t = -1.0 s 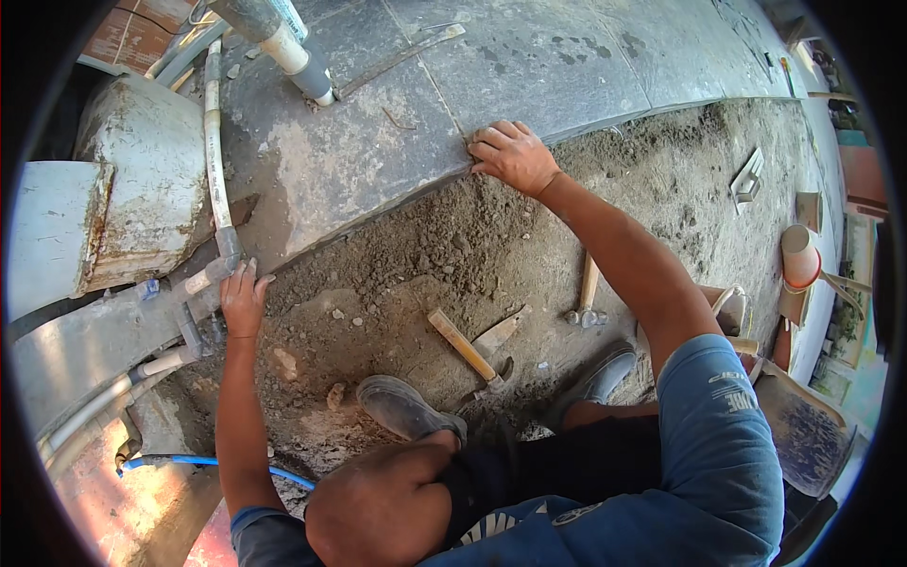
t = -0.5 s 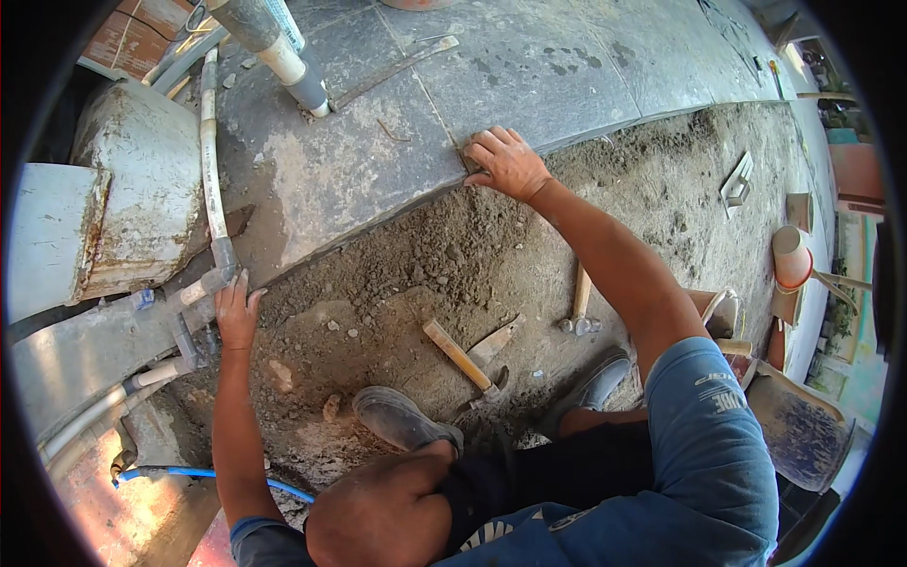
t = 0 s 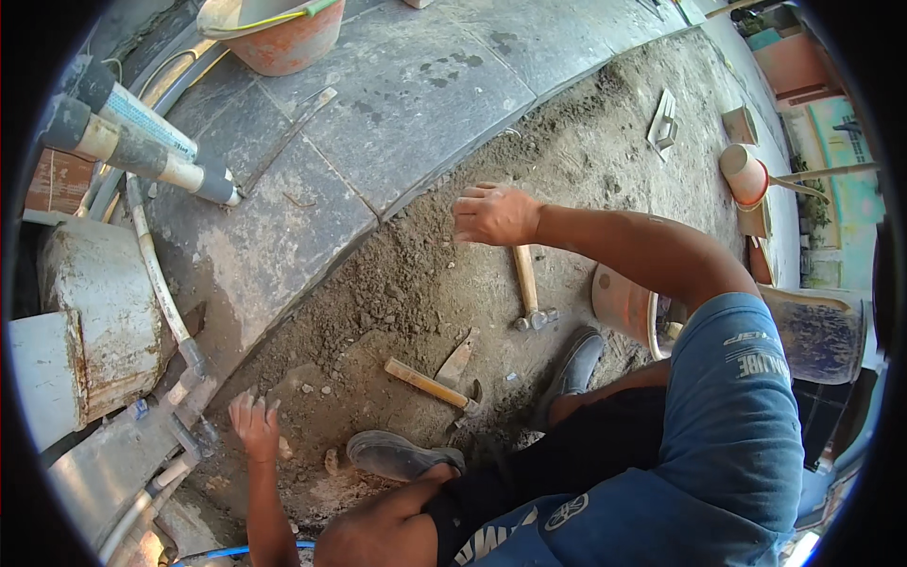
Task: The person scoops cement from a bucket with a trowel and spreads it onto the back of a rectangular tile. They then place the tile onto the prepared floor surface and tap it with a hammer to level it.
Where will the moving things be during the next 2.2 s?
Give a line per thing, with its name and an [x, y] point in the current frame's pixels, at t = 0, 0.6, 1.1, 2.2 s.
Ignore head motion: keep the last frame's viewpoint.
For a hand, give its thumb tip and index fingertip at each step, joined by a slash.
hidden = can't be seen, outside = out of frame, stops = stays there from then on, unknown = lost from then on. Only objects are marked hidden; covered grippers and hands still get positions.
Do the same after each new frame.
left hand: [269, 406]/[260, 401] [381, 289]/[395, 240] [70, 401]/[69, 135] [863, 261]/[846, 192]
right hand: [464, 238]/[459, 223] [575, 234]/[565, 216] [788, 448]/[784, 439] unknown

